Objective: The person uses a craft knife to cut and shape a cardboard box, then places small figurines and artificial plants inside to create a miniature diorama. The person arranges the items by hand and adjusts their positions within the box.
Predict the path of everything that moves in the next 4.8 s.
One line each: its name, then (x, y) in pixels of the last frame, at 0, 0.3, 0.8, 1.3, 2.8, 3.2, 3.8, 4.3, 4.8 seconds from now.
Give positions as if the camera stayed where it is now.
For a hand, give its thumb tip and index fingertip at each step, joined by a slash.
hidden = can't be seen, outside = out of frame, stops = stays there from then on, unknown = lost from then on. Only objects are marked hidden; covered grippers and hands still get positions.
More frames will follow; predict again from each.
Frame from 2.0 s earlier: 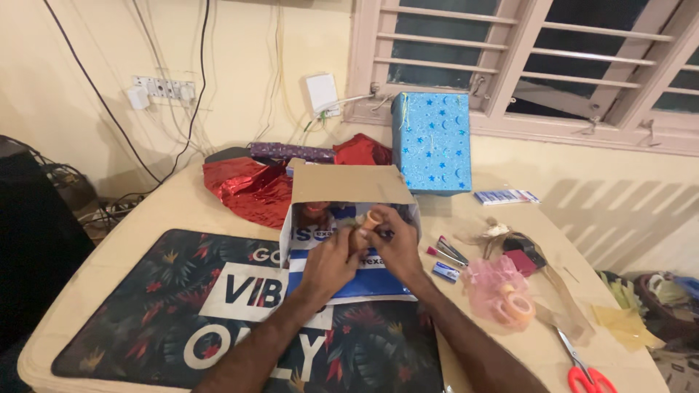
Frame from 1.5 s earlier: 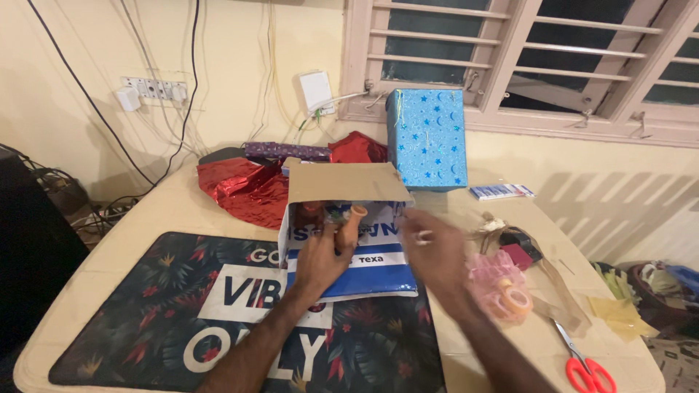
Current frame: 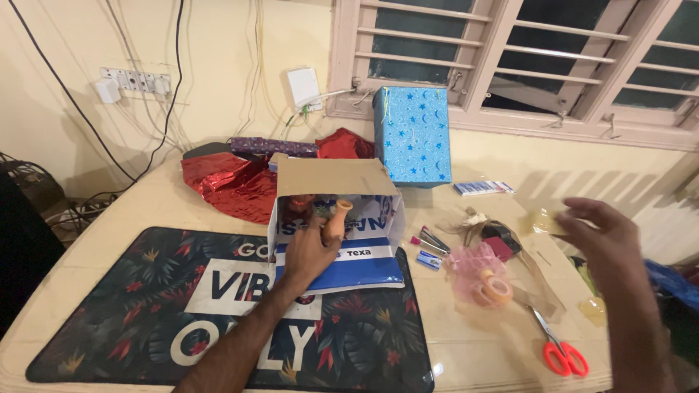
small peach vase with artificial pink flowers: (335, 223) (334, 220) (319, 216) stops
strip of yellowish clear tape: (541, 222) (412, 249) (351, 232) (340, 223) hidden hidden hidden hidden hidden
left hand: (336, 238)/(325, 224) (337, 236)/(324, 224) (326, 226)/(311, 221) (324, 225)/(305, 219) stops
right hand: (559, 218)/(564, 204) (430, 246)/(424, 226) (358, 227)/(355, 222) (348, 219)/(343, 214) (345, 216)/(335, 213) (343, 218)/(335, 215) (344, 215)/(337, 213) (347, 217)/(341, 207) (342, 221)/(333, 215)

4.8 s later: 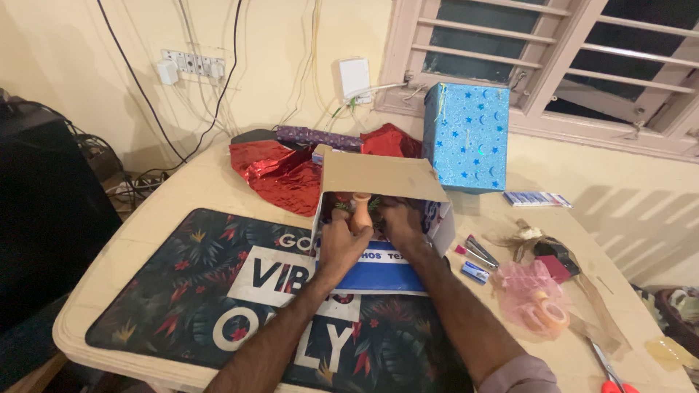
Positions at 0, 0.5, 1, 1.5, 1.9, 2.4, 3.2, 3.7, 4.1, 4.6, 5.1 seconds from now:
small peach vase with artificial pink flowers: (360, 214) (362, 216) (379, 210) (378, 205) stops
left hand: (367, 226)/(348, 215) (365, 230)/(348, 217) (374, 219)/(365, 200) (373, 214)/(367, 187) (375, 226)/(373, 192) (375, 228)/(370, 202) (381, 227)/(368, 191) (384, 233)/(372, 213) (373, 223)/(372, 209) (377, 227)/(372, 217) (373, 223)/(373, 217)
right hand: (384, 220)/(375, 213) (396, 229)/(381, 219) (396, 225)/(386, 210) (392, 213)/(385, 205) (380, 211)/(378, 197) (380, 207)/(387, 196) (389, 210)/(383, 191) (374, 213)/(375, 199) (373, 213)/(377, 192) (372, 213)/(374, 197) (377, 201)/(381, 193)

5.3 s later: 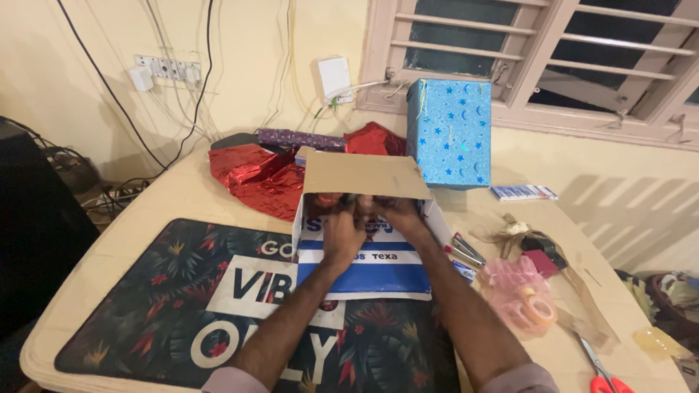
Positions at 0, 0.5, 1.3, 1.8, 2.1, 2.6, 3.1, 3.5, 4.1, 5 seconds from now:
left hand: (363, 220)/(357, 205) (374, 205)/(362, 202) (364, 203)/(354, 197) (367, 204)/(357, 197) (378, 210)/(358, 205) (375, 223)/(361, 214) (360, 219)/(347, 206) (363, 211)/(353, 204) (363, 219)/(351, 195) (358, 219)/(353, 203)
right hand: (368, 206)/(369, 198) (379, 210)/(375, 201) (378, 207)/(381, 202) (379, 214)/(375, 207) (383, 213)/(377, 202) (383, 204)/(380, 191) (383, 206)/(383, 193) (380, 214)/(385, 195) (381, 204)/(385, 187) (373, 211)/(367, 199)

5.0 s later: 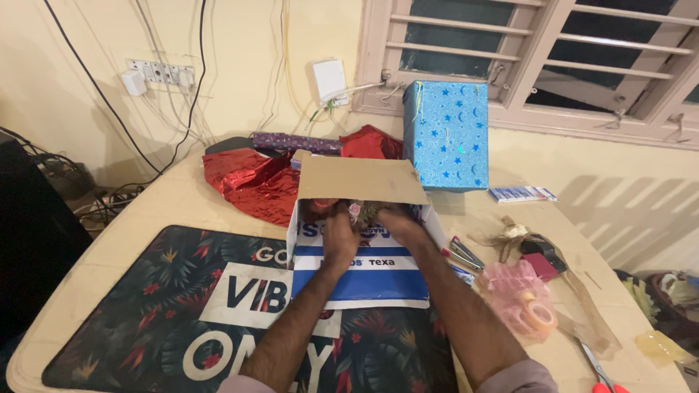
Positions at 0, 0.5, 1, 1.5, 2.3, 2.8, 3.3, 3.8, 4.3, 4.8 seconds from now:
left hand: (355, 222)/(349, 206) (355, 222)/(349, 195) (357, 221)/(348, 196) (353, 225)/(353, 217) (340, 236)/(342, 223) (347, 249)/(347, 234) stops
right hand: (370, 214)/(364, 201) (370, 219)/(366, 192) (373, 224)/(361, 203) (371, 228)/(361, 208) (363, 231)/(359, 217) (354, 227)/(356, 224) (356, 235)/(353, 224) (358, 229)/(355, 210) stops

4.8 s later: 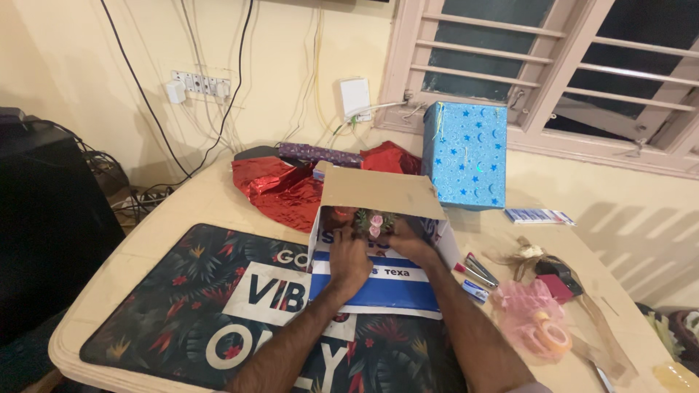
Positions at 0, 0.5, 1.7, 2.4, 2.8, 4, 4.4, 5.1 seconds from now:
small black figurine: (558, 271) (558, 271) (558, 271) (558, 271) (558, 271) hidden (568, 271) (596, 257)
left hand: (363, 258)/(362, 244) (363, 256)/(364, 240) (364, 257)/(364, 244) (363, 258)/(363, 242) (359, 256)/(372, 235) (375, 249)/(368, 248) (371, 242)/(367, 241) (354, 243)/(355, 242)
right hand: (374, 238)/(373, 226) (376, 245)/(372, 230) (383, 233)/(382, 223) (400, 252)/(396, 230) (400, 301)/(398, 285) (539, 274)/(542, 261) (558, 272)/(567, 268) (581, 247)/(598, 230)

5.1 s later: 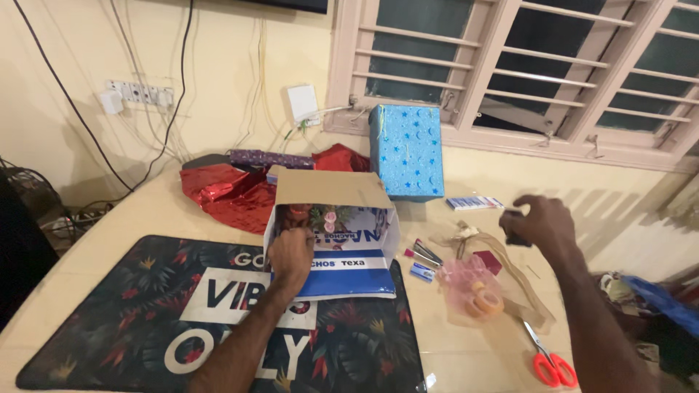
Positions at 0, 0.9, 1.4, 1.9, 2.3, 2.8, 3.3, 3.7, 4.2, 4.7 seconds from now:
small black figurine: (516, 227) (312, 242) (311, 237) (310, 237) (313, 238) (310, 235) (309, 233) (311, 235) (304, 234) (303, 232)
left hand: (310, 238)/(311, 237) (289, 241)/(289, 234) (298, 241)/(289, 241) (296, 242)/(288, 241) (295, 245)/(287, 243) (297, 246)/(289, 244) (297, 245)/(289, 245) (294, 245)/(284, 240) stops
right hand: (503, 220)/(516, 204) (333, 248)/(334, 237) (330, 247)/(330, 238) (337, 250)/(332, 242) (339, 255)/(335, 243) (343, 258)/(326, 237) (343, 259)/(328, 236) (340, 252)/(336, 233) (328, 240)/(324, 225) (328, 228)/(326, 219)

